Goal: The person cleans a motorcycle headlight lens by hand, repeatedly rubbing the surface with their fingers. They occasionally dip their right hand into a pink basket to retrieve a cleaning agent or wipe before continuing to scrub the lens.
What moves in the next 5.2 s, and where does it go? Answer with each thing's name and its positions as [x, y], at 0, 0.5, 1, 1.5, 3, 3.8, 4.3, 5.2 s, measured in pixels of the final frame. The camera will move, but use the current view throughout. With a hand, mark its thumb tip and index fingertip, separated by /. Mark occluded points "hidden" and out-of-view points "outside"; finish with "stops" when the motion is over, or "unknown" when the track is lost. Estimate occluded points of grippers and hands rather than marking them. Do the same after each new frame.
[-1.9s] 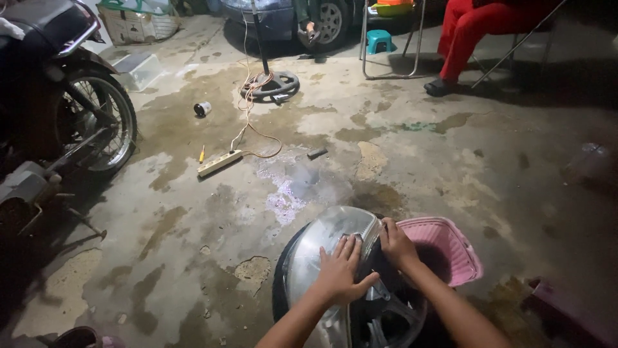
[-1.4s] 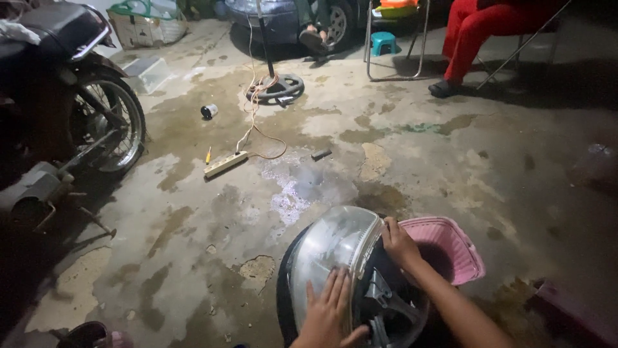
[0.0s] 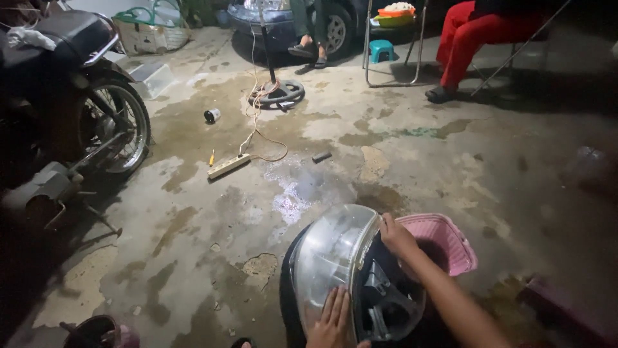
clear headlight unit: [330, 269] [330, 264] [330, 263] [329, 267] [322, 262] [339, 261] [346, 263] [341, 267]
small dark sandpaper piece: [339, 291] [337, 280] [337, 272] hidden hidden [343, 252] [335, 254] [321, 258]
left hand: [373, 340]/[347, 293] [372, 333]/[345, 283] [370, 322]/[347, 274] [371, 295]/[354, 256] [382, 233]/[372, 213] [359, 277]/[354, 254] [363, 233]/[361, 223] [343, 291]/[329, 258]
right hand: [382, 224]/[384, 220] [381, 222]/[383, 216] [383, 226]/[382, 217] [383, 230]/[382, 218] [410, 269]/[420, 275] [362, 230]/[373, 235] [385, 221]/[383, 225] [379, 220]/[380, 225]

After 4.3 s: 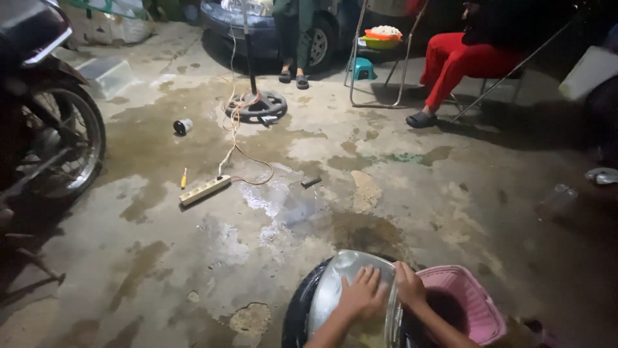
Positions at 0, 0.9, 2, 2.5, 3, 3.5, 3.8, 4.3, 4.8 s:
clear headlight unit: [355, 314] [352, 321] [355, 313] [350, 337] [350, 333] [358, 332] [362, 327] [355, 333] outside
small dark sandpaper piece: [347, 308] [331, 314] [345, 259] [328, 335] [342, 287] [336, 287] [333, 288] [328, 288] outside
left hand: [384, 288]/[375, 271] outside/[340, 314] [370, 278]/[351, 256] outside/[338, 334] [363, 316]/[348, 284] [370, 268]/[355, 254] [368, 261]/[356, 249] [352, 312]/[337, 283] outside

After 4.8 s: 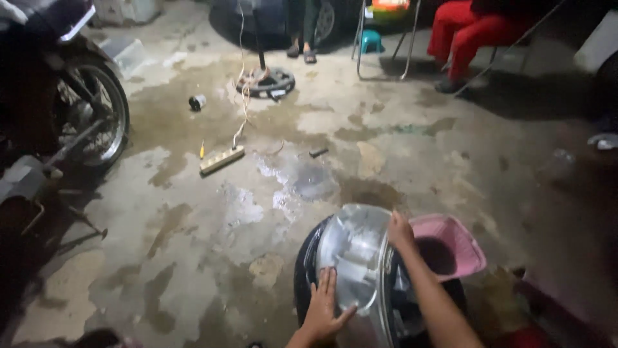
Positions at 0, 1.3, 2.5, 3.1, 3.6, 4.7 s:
clear headlight unit: [353, 275] [360, 251] [359, 276] [358, 262] [358, 263] [349, 273]
small dark sandpaper piece: [327, 273] hidden [323, 252] hidden hidden [351, 245]
left hand: [354, 307]/[334, 270] [364, 208]/[353, 201] [345, 270]/[330, 248] [358, 209]/[346, 205] [360, 208]/[348, 203] [373, 277]/[357, 243]
right hand: [393, 216]/[392, 216] [390, 220]/[393, 217] [391, 214]/[394, 212] [388, 213]/[393, 210] [390, 212]/[393, 211] [410, 233]/[414, 236]

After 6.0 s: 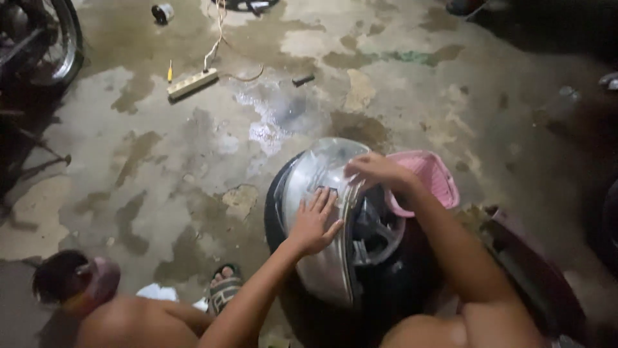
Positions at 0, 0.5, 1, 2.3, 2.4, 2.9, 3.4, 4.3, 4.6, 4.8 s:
clear headlight unit: [319, 213] [319, 206] [317, 197] [318, 204] [317, 203] [312, 199] [317, 203] [317, 205] [315, 204] [313, 199]
small dark sandpaper piece: [326, 194] [345, 175] hidden [343, 182] [346, 173] [349, 168] [351, 164] [344, 204] [354, 172] [360, 152]
left hand: [340, 221]/[335, 193] [370, 205]/[354, 175] [386, 148]/[373, 138] [364, 221]/[351, 183] [368, 209]/[354, 175] [385, 157]/[369, 142] [373, 201]/[360, 166] [374, 248]/[353, 206] [379, 204]/[362, 173] [384, 175]/[367, 154]
right hand: [348, 160]/[345, 168] [371, 161]/[379, 152] [373, 168]/[375, 159] [377, 163]/[379, 155] [376, 161]/[377, 158] [379, 177]/[374, 163] [378, 164]/[377, 156] stops

